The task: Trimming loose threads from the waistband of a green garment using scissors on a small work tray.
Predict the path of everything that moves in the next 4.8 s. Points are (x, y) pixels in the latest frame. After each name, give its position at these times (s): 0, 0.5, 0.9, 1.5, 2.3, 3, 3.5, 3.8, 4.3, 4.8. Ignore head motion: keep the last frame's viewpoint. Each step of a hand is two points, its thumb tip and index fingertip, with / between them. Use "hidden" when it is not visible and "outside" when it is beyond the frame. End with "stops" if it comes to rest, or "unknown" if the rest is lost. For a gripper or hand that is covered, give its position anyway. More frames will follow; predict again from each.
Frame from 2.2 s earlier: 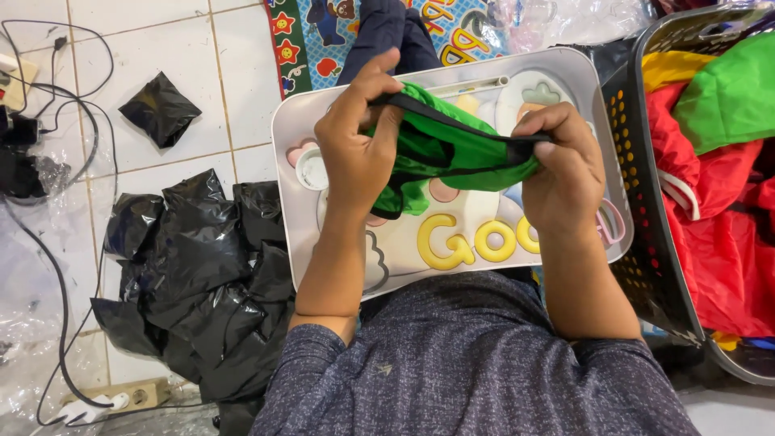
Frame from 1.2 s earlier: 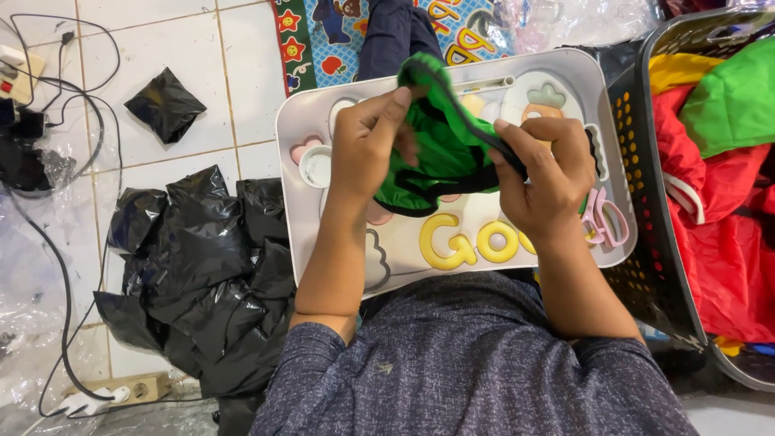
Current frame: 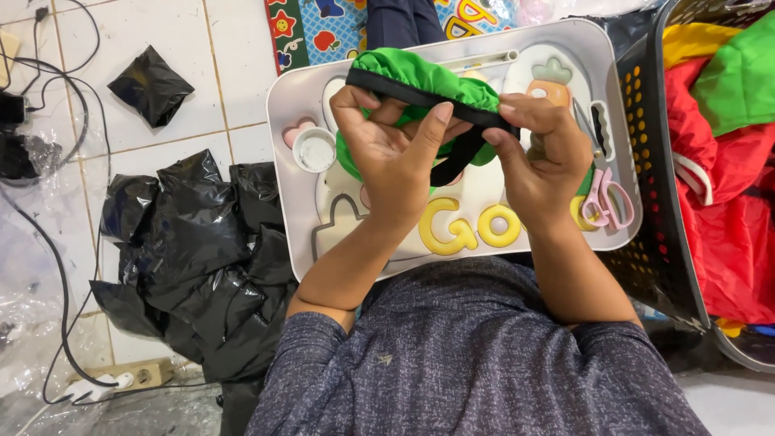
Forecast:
green garment with black waistband: (421, 111) (423, 115) (423, 114) (424, 119) (422, 119) (428, 122) (440, 117) (434, 117) (448, 130) (450, 134)
left hand: (442, 118)/(382, 105) (455, 128)/(400, 112) (456, 125)/(401, 107) (459, 130)/(406, 109) (455, 128)/(397, 96) (462, 137)/(401, 84) (448, 124)/(434, 95) (465, 121)/(460, 103) (450, 116)/(451, 104) (447, 117)/(453, 137)
right hand: (485, 135)/(507, 118) (495, 115)/(509, 133) (529, 129)/(526, 127) (504, 115)/(513, 121) (490, 123)/(516, 112) (500, 116)/(506, 111) (539, 108)/(540, 125) (506, 110)/(527, 103) (527, 119)/(532, 127) (530, 120)/(535, 127)

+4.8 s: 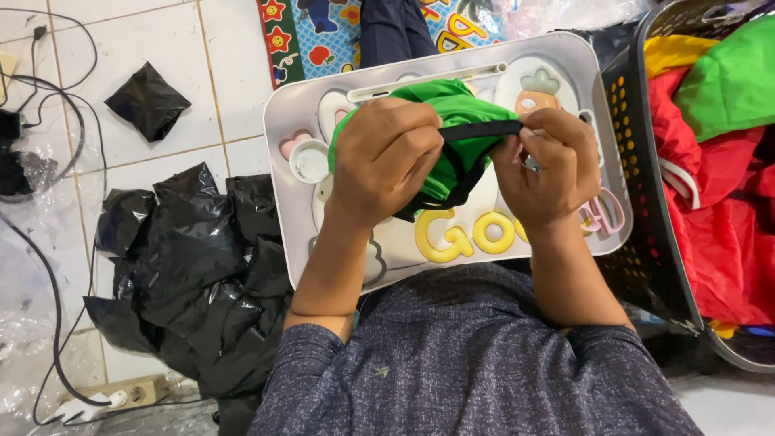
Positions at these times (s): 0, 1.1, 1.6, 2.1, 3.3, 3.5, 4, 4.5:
green garment with black waistband: (441, 139) (416, 138) (409, 136) (416, 146) (463, 143) (479, 148) (502, 149) (511, 151)
left hand: (437, 123)/(443, 143) (441, 149)/(469, 126) (456, 146)/(470, 159) (433, 139)/(452, 166) (412, 153)/(429, 120) (405, 149)/(416, 120) (358, 137)/(351, 107) (353, 119)/(352, 83)
right hand: (517, 125)/(523, 131) (509, 137)/(524, 142) (496, 142)/(486, 148) (511, 151)/(502, 163) (589, 148)/(607, 154) (610, 148)/(626, 162) (684, 156)/(689, 171) (725, 184)/(745, 193)

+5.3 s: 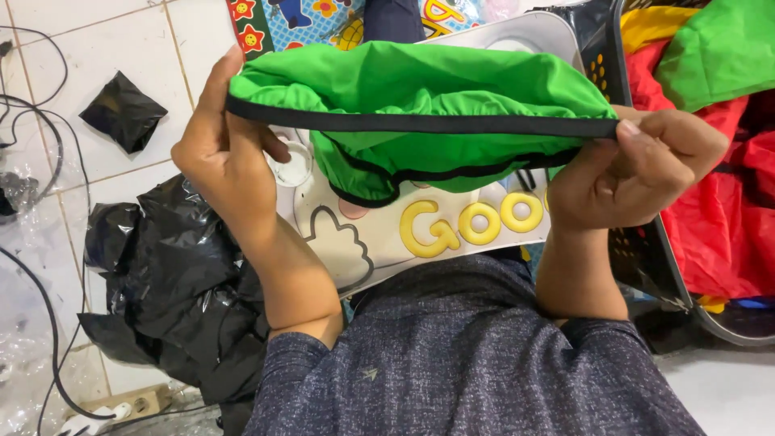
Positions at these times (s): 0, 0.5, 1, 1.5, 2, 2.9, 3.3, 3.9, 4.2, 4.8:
green garment with black waistband: (424, 119) (426, 138) (415, 138) (422, 142) (424, 140) (416, 148) (407, 148) (420, 153) (415, 151) (404, 147)
left hand: (243, 95)/(235, 57) (405, 181)/(411, 120) (413, 126)/(416, 127) (404, 120)/(414, 131) (380, 110)/(401, 131) (372, 123)/(372, 134) (352, 129)/(344, 146) (398, 135)/(387, 126) (380, 137)/(386, 149) (417, 168)/(444, 144)
right hand: (626, 121)/(623, 133) (518, 112)/(527, 124) (491, 126)/(514, 155) (496, 122)/(514, 125) (520, 115)/(507, 132) (519, 135)/(519, 160) (513, 138)/(513, 163) (509, 133)/(512, 131) (524, 128)/(523, 131) (439, 163)/(458, 129)

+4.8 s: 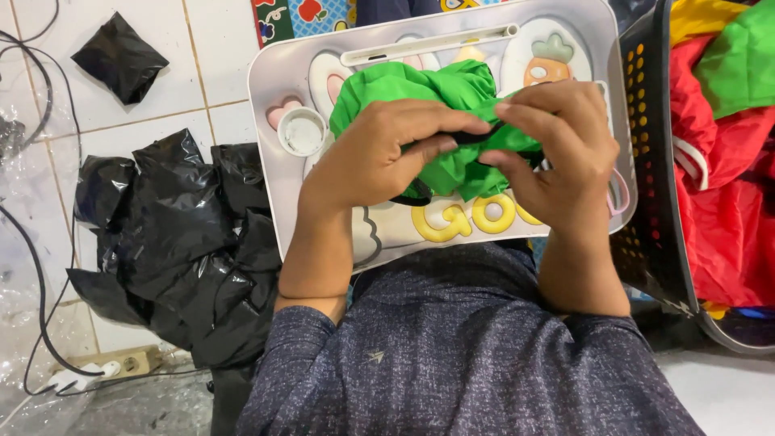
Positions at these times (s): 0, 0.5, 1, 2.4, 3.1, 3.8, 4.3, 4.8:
green garment with black waistband: (436, 127) (454, 133) (455, 131) (458, 139) (451, 138) (428, 136) stops
left hand: (448, 151)/(483, 128) (409, 97)/(403, 98) (426, 114)/(416, 113) (404, 108)/(407, 128) (420, 144)/(409, 132) (449, 141)/(455, 152) (438, 126)/(450, 153) (466, 139)/(493, 121)
right hand: (471, 148)/(498, 113) (540, 118)/(542, 138) (472, 159)/(531, 128) (581, 115)/(575, 110) (558, 140)/(568, 103) (523, 137)/(517, 146) (544, 129)/(535, 143) (504, 144)/(521, 97)

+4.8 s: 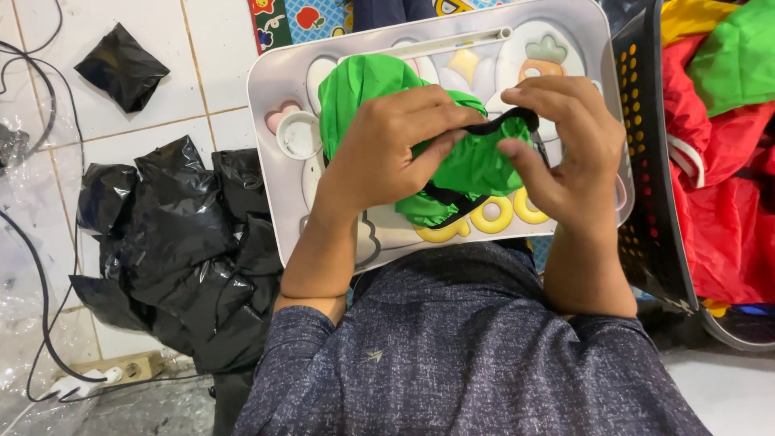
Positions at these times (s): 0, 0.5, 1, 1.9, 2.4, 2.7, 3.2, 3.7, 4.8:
green garment with black waistband: (424, 139) (443, 136) (436, 130) (428, 128) (443, 130) (448, 132) (436, 135) stops
left hand: (456, 140)/(482, 122) (430, 105)/(415, 116) (375, 107)/(366, 120) (441, 113)/(417, 106) (455, 128)/(434, 111) (435, 109)/(436, 109) (441, 136)/(450, 128) (456, 113)/(455, 131) (453, 135)/(460, 116)
right hand: (494, 144)/(509, 97) (546, 114)/(551, 137) (575, 127)/(579, 154) (471, 136)/(511, 106) (547, 112)/(555, 106) (559, 118)/(565, 114) (477, 145)/(502, 106) (498, 123)/(503, 113) (477, 128)/(493, 113)

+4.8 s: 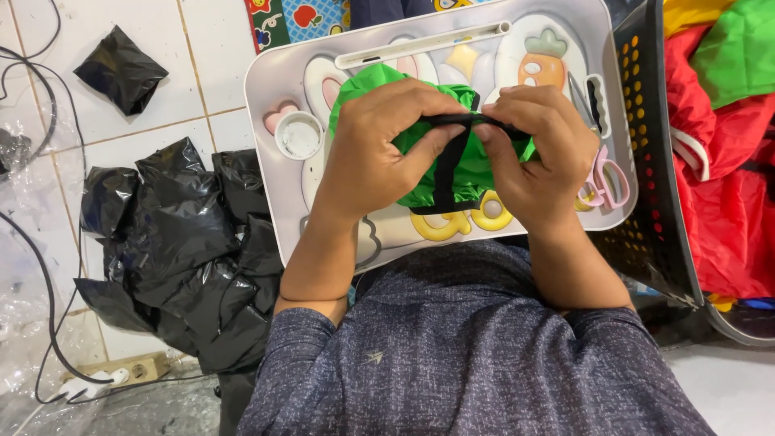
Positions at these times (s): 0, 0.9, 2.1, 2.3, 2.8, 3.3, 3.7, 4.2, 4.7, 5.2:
green garment with black waistband: (434, 138) (434, 134) (434, 140) (436, 141) (438, 142) (428, 137) (432, 138) (451, 139) (428, 140) (410, 138)
left hand: (451, 134)/(458, 115) (466, 119)/(459, 122) (478, 121)/(466, 118) (471, 127)/(459, 111) (467, 129)/(463, 114) (463, 129)/(472, 122) (467, 130)/(470, 124) (441, 111)/(421, 96) (430, 96)/(404, 94) (423, 105)/(409, 67)
right hand: (476, 127)/(492, 112) (479, 132)/(498, 125) (489, 124)/(499, 121) (497, 127)/(510, 119) (487, 135)/(499, 128) (495, 118)/(496, 129) (492, 127)/(495, 126) (663, 103)/(663, 106) (608, 181)/(629, 180) (601, 190)/(625, 191)

